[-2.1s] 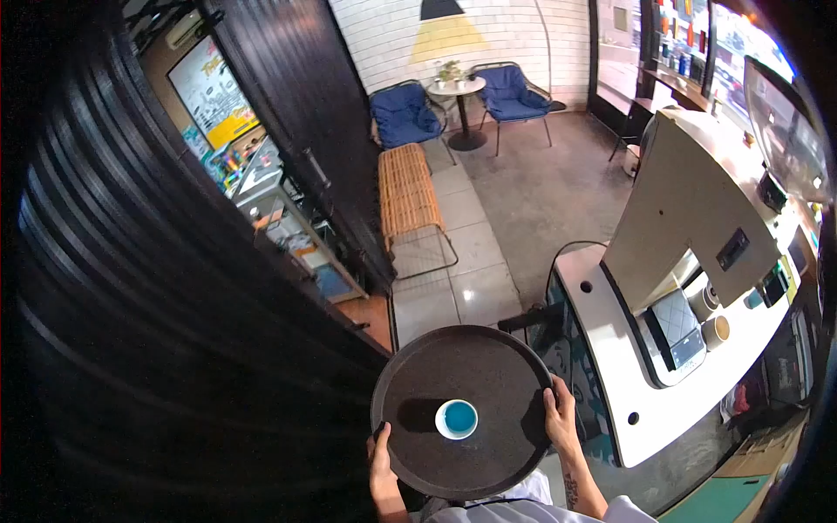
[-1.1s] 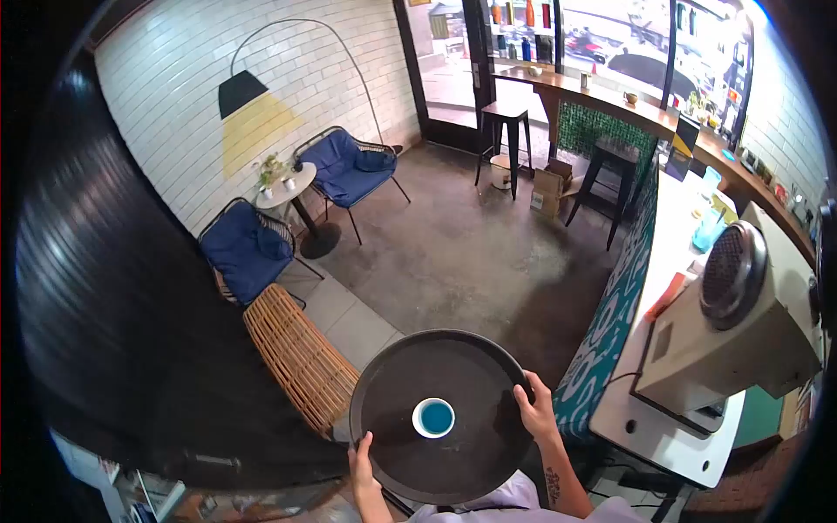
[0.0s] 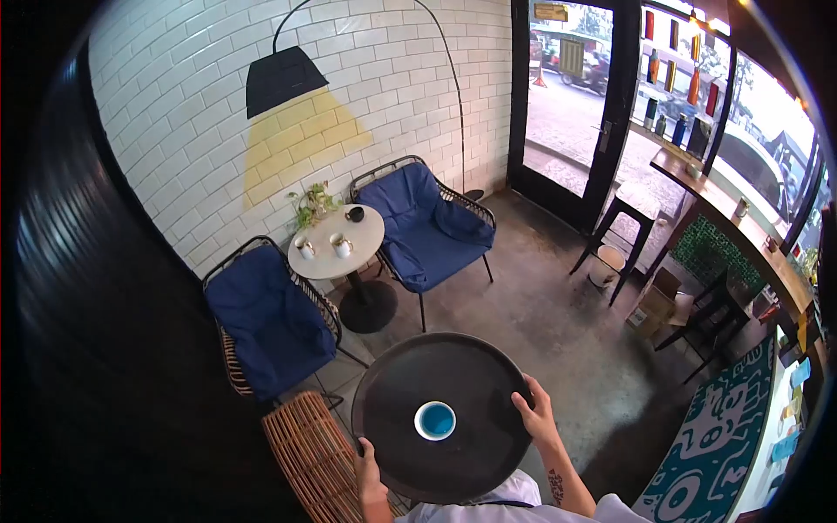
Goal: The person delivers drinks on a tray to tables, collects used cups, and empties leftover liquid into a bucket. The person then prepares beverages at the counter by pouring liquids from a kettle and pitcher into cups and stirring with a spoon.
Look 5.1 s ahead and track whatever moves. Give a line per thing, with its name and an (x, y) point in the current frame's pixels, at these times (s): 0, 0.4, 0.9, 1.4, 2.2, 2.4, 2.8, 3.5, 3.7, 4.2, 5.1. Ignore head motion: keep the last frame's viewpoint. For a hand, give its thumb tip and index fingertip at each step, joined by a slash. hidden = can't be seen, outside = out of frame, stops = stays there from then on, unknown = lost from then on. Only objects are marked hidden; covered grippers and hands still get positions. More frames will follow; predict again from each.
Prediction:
round dark serving tray: (442, 417) (372, 328) (320, 265) (298, 266) (294, 272) (297, 270) (300, 264) (299, 268) (298, 278) (304, 288) (307, 285)
paper cup with blue drink: (435, 421) (367, 333) (317, 273) (297, 273) (295, 277) (300, 274) (304, 267) (284, 246) (282, 236) (303, 239) (306, 247)
white mug with gold handle: (306, 248) (306, 248) (306, 248) (306, 248) (306, 242) (313, 228) (319, 224) (311, 216) stops
left hand: (359, 433)/(374, 436) (307, 355)/(320, 365) (281, 308)/(295, 317) (268, 299)/(279, 311) (264, 288)/(276, 303) (267, 285)/(279, 302) (271, 279)/(285, 295) (272, 284)/(286, 298) (271, 293)/(286, 308) (276, 302)/(294, 319) (276, 298)/(290, 318)
right hand: (512, 393)/(516, 376) (427, 308)/(432, 299) (355, 226)/(354, 227) (332, 228)/(330, 239) (303, 248)/(303, 234) (311, 236)/(311, 222) (319, 230)/(318, 217) (291, 247)/(276, 241) (287, 239)/(276, 231) (302, 245)/(299, 234) (332, 235)/(335, 233)

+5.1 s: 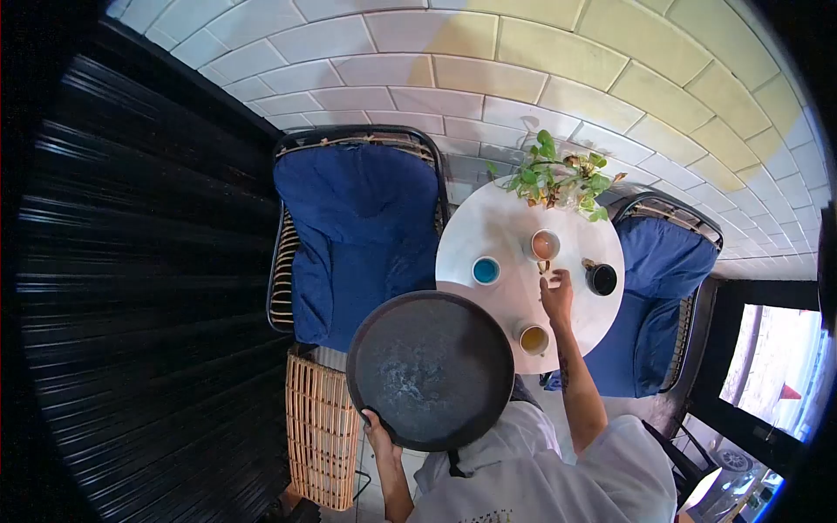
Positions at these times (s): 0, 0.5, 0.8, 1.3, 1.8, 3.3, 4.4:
round dark serving tray: (430, 370) (431, 368) (454, 364) (571, 443) outside (654, 486) (645, 480)
white mug with gold handle: (543, 246) (552, 252) (603, 324) (603, 495) outside (669, 499) (666, 485)
left hand: (362, 406)/(372, 408) (357, 397)/(368, 397) (371, 377)/(385, 372) (527, 411)/(525, 402) (584, 514)/(575, 504) (666, 482)/(653, 476) (658, 468)/(642, 467)
right hand: (541, 279)/(547, 276) (540, 268)/(541, 276) (579, 338)/(581, 345) (569, 487)/(568, 485) outside (658, 499)/(651, 499) (661, 480)/(659, 481)

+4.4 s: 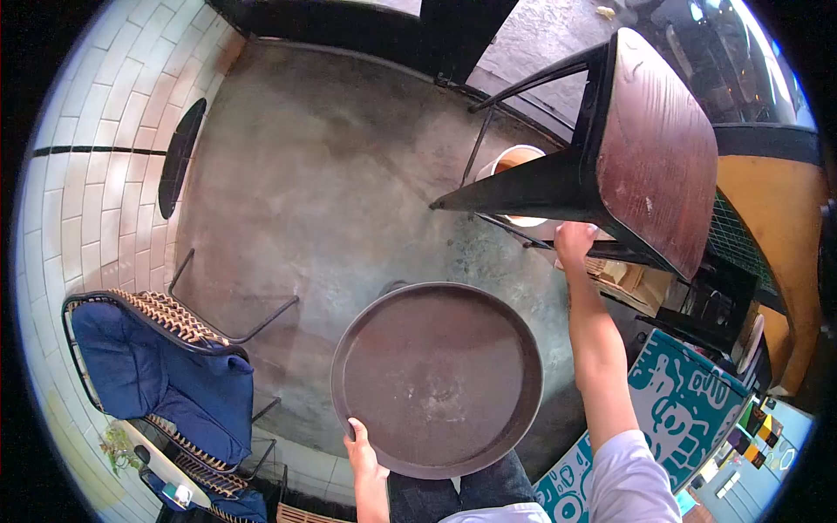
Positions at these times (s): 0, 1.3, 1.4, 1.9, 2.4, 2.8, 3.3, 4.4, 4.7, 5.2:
round dark serving tray: (437, 379) outside outside outside outside outside outside outside outside outside
white mug with gold handle: (570, 241) outside outside outside outside outside outside outside outside (660, 514)
left hand: (348, 416)/(350, 419) outside outside outside outside outside outside outside outside (662, 514)/(659, 511)
right hand: (561, 227)/(566, 229) outside outside outside outside outside outside outside outside (657, 519)/(655, 517)

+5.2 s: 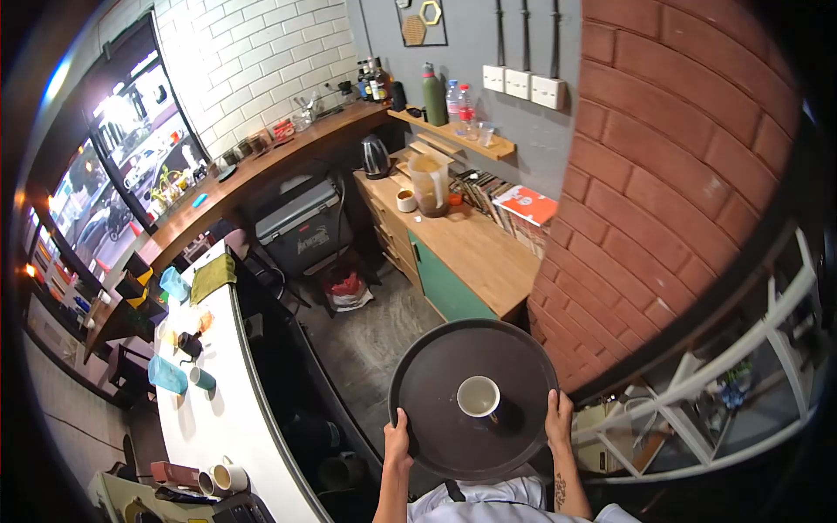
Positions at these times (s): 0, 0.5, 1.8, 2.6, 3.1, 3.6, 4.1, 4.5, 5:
round dark serving tray: (473, 399) (446, 267) (468, 231) (393, 228) hidden hidden hidden hidden hidden
white mug with gold handle: (479, 397) (456, 286) (480, 248) (299, 295) (219, 397) (204, 422) (187, 450) (189, 457) (182, 451)
left hand: (400, 407)/(414, 410) (397, 289)/(407, 301) (438, 251)/(429, 267) (295, 293)/(275, 288) (221, 387)/(203, 401) (202, 406)/(192, 426) (189, 441)/(178, 459) (191, 447)/(183, 463) (201, 368)/(183, 383)
right hand: (553, 391)/(547, 399) (505, 287)/(506, 292) (477, 255)/(478, 260) (307, 302)/(317, 295) (229, 393)/(235, 391) (213, 414)/(218, 415) (215, 405)/(214, 408) (212, 373)/(217, 370) (194, 341)/(175, 331)

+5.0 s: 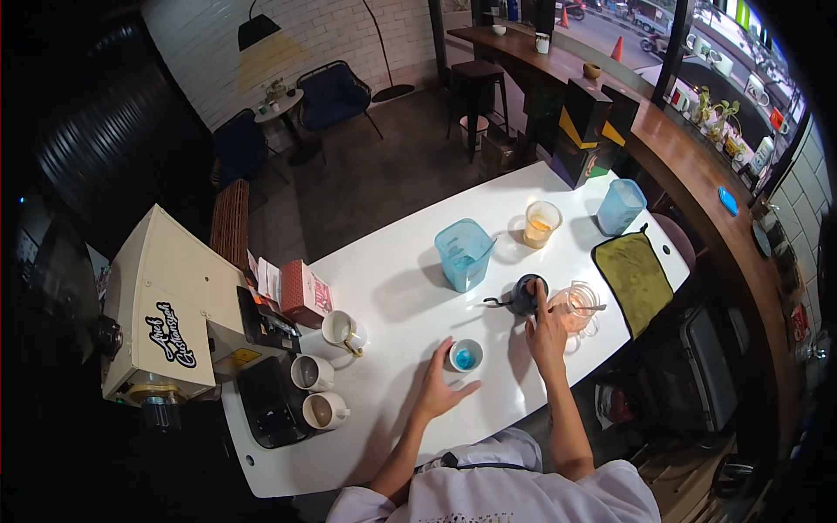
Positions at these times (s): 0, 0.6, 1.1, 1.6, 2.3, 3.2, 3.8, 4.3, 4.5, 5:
black gooseneck kettle: (527, 295) (532, 307) (527, 323) (530, 326) (538, 320) (539, 323) (534, 329) (530, 338) (534, 334) (535, 312)
left hand: (478, 382)/(449, 337) (489, 360)/(470, 337) (489, 364)/(474, 338) stops
right hand: (535, 321)/(545, 283) (542, 328)/(544, 291) (538, 351)/(525, 317) (541, 355)/(528, 318) (548, 353)/(537, 315) (546, 355)/(537, 320) (545, 361)/(535, 324) (537, 359)/(549, 320) (538, 358)/(553, 320) (535, 337)/(550, 302)

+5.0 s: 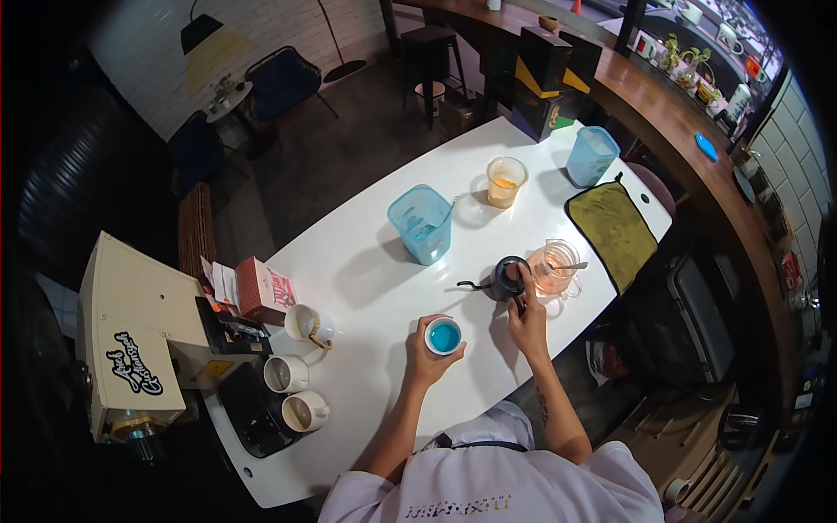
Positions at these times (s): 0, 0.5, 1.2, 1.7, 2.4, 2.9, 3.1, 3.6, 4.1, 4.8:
teal paper cup with blue drink: (442, 337) (446, 337) (452, 338) (473, 334) stops
metal spoon: (566, 267) (566, 266) (567, 265) (555, 296) (488, 333) (488, 331) (483, 341) (482, 337) (481, 338) (484, 324)
right hand: (512, 305)/(524, 266) (587, 266)/(593, 263) (585, 267)/(584, 260) (586, 298)/(574, 297) (498, 341)/(495, 330) (503, 341)/(493, 327) (497, 347)/(489, 336) (501, 346)/(490, 333) (495, 342)/(488, 333) (493, 333)/(490, 323)

